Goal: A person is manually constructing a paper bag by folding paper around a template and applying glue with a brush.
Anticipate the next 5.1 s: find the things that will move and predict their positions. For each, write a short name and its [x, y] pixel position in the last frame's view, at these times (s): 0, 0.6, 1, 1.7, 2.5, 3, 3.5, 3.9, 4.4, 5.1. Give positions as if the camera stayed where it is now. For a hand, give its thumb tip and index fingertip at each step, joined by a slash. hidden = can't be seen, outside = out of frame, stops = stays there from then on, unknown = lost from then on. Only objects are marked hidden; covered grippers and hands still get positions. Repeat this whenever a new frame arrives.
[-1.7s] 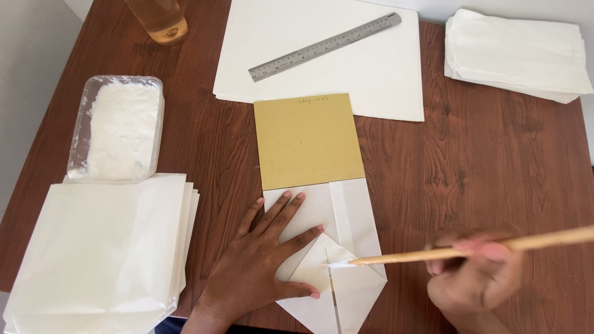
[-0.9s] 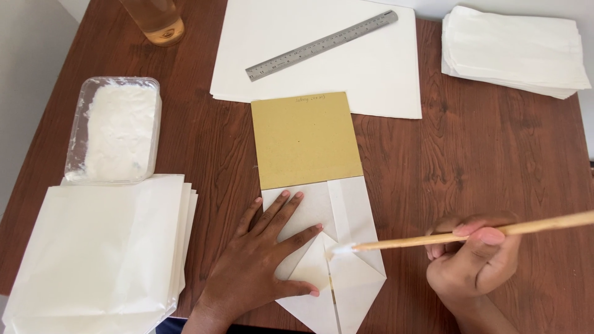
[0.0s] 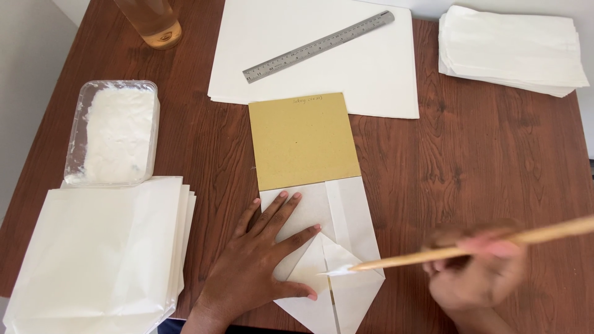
wooden glue brush: [469, 249] [489, 268] [478, 250] [480, 228] [113, 43] [110, 91] stops
white paper bag: [323, 250] [323, 251] [321, 252] [320, 254] hidden hidden [321, 235] [318, 252] [320, 256] [314, 248]
right hand: [482, 238]/[468, 252] [523, 272]/[490, 262] [515, 254]/[488, 242] [551, 239]/[502, 224] [53, 6]/[63, 33] [182, 138]/[206, 149] [320, 269]/[322, 269] [300, 322]/[318, 276] [301, 329]/[319, 278] [306, 330]/[320, 285]

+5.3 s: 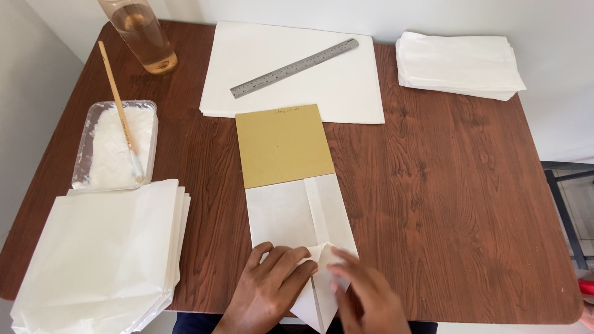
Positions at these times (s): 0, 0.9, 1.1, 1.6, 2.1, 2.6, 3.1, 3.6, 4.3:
left hand: [304, 265]/[309, 266] [299, 237]/[300, 241] [298, 242]/[301, 243] [273, 258]/[275, 260] [270, 258]/[275, 259] [265, 268]/[281, 257] [269, 268]/[280, 269] [280, 280]/[286, 276] [287, 310]/[306, 282]
right hand: [335, 285]/[329, 270] [315, 241]/[312, 235] [316, 244]/[314, 241] [321, 253]/[310, 239] [312, 267]/[306, 255] [316, 269]/[307, 272] [323, 271]/[308, 272] [328, 292]/[310, 276] [315, 313]/[308, 269]

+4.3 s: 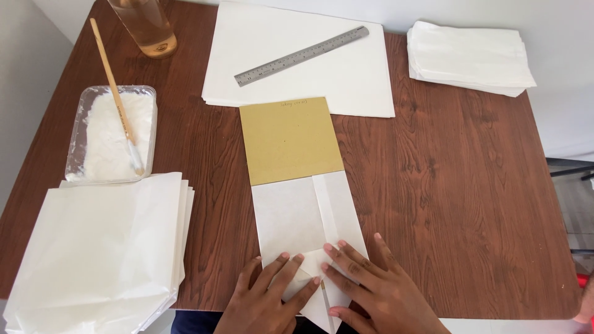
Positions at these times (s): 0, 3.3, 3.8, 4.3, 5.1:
wooden glue brush: [117, 96] [504, 238] [400, 321] [382, 329] [392, 323]
white paper bag: [310, 241] [310, 213] [311, 211] [306, 213] [307, 215]
tan cardboard template: [291, 140] [291, 114] [297, 115] stops
left hand: [296, 306]/[316, 279] [287, 267]/[285, 255] [300, 266]/[308, 231] [294, 262]/[303, 228] [294, 264]/[304, 228]
right hand: [328, 310]/[321, 266] [537, 244]/[573, 235] outside outside outside

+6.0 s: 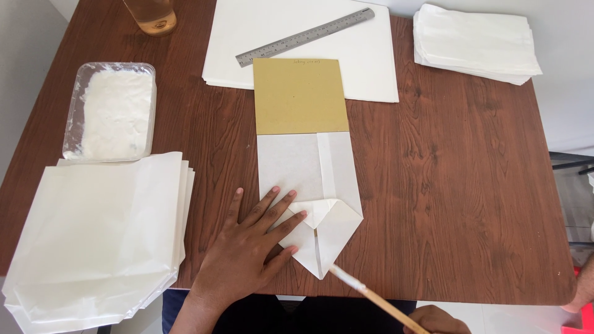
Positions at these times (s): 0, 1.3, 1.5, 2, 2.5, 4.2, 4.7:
wooden glue brush: [394, 313] [391, 304] [393, 316] [397, 303] [397, 306] [112, 54] [85, 76]
right hand: [412, 333]/[409, 333] [411, 318]/[398, 319] [403, 329]/[407, 326] outside/[433, 324] [430, 332]/[419, 327] [60, 3]/[84, 26] [209, 140]/[201, 136]

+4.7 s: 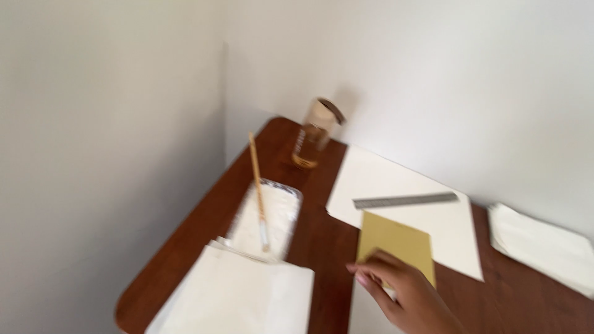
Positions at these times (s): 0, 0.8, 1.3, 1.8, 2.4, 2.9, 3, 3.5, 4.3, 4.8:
tan cardboard template: [397, 244] [391, 267] [401, 274] stops
right hand: [358, 276]/[346, 269] outside outside outside outside outside outside outside outside outside

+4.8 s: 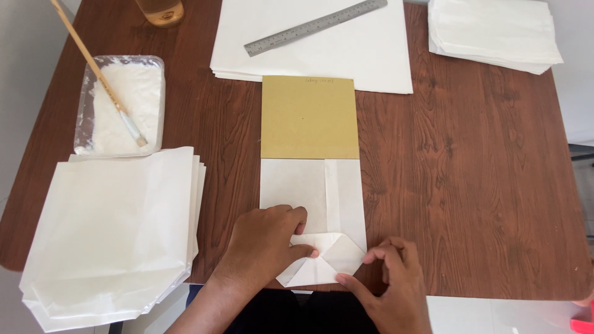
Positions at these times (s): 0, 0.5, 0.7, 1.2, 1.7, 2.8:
left hand: [314, 251]/[293, 239] [316, 254]/[294, 236] [316, 253]/[293, 236] [314, 254]/[292, 237] [312, 251]/[291, 235] [288, 289]/[295, 276]
right hand: [336, 277]/[366, 263] [332, 269]/[357, 234] [327, 275]/[352, 231] [324, 285]/[349, 221] [297, 268]/[327, 216] [332, 309]/[332, 289]

